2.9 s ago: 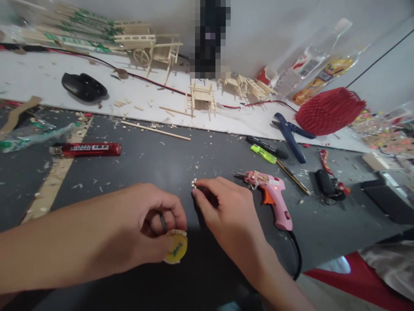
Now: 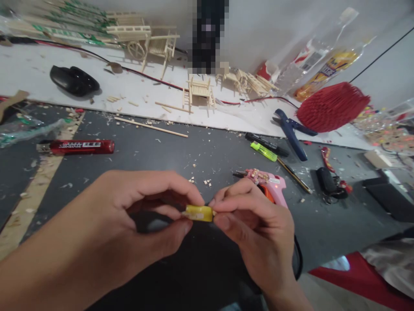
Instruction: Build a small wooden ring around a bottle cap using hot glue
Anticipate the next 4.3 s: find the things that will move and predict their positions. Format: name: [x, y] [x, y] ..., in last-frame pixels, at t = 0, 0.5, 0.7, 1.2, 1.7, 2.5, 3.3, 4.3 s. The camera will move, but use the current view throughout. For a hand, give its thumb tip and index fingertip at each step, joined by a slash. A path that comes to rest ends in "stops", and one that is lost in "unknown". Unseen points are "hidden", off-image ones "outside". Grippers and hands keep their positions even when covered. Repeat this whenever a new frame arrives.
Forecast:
tiny wooden piece: [214, 213] [209, 207] [209, 206] [206, 208] [207, 209] [208, 210] hidden hidden
left hand: [181, 217]/[201, 218] [185, 210]/[201, 221] [188, 210]/[202, 220] [187, 206]/[198, 226] [188, 207]/[196, 223] [185, 206]/[204, 223] [188, 203]/[199, 222] [188, 206]/[200, 217]
right hand: [206, 213]/[212, 209] [203, 215]/[210, 210] [201, 212]/[208, 207] [199, 216]/[206, 209] [204, 211]/[212, 199] [205, 210]/[209, 220] [212, 210]/[210, 217] [210, 211]/[207, 219]

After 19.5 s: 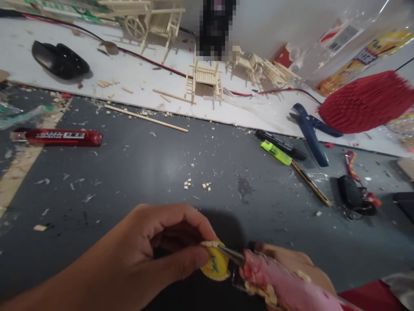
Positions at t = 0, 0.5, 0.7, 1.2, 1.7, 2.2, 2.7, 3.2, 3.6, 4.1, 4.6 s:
yellow bottle cap with wooden rim: [215, 262] [215, 262] [215, 262] [209, 270] [143, 174] [159, 194] [200, 235] [205, 244] [205, 245] [205, 245] [206, 248]
pink hot glue gun: hidden [285, 284] [285, 284] [295, 192] [285, 191] stops
tiny wooden piece: hidden hidden hidden hidden hidden [207, 186] [234, 250] [212, 251] [207, 250] [205, 251] [207, 254]
left hand: [213, 261]/[215, 252] [214, 252]/[216, 251] [214, 257]/[217, 253] [205, 264]/[199, 260] [138, 160]/[127, 154] [159, 177]/[149, 179] [182, 229]/[195, 235] [182, 238]/[201, 252] [183, 240]/[206, 256] [187, 243]/[203, 259] [182, 245]/[201, 265]

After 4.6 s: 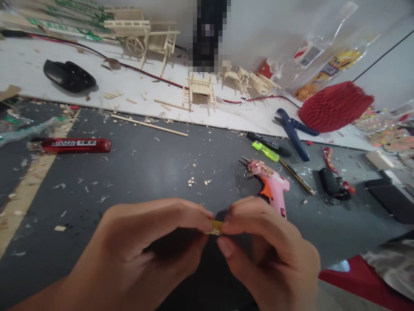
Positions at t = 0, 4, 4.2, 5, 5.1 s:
yellow bottle cap with wooden rim: [215, 227] [215, 250] [215, 261] [212, 277] [213, 277]
pink hot glue gun: [273, 181] [293, 209] [290, 212] [273, 231] [273, 231]
left hand: [194, 228]/[213, 238] [214, 239]/[215, 241] [217, 246]/[219, 250] [216, 263]/[214, 276] [216, 263]/[213, 275]
right hand: [222, 231]/[221, 239] [274, 220]/[262, 232] unknown

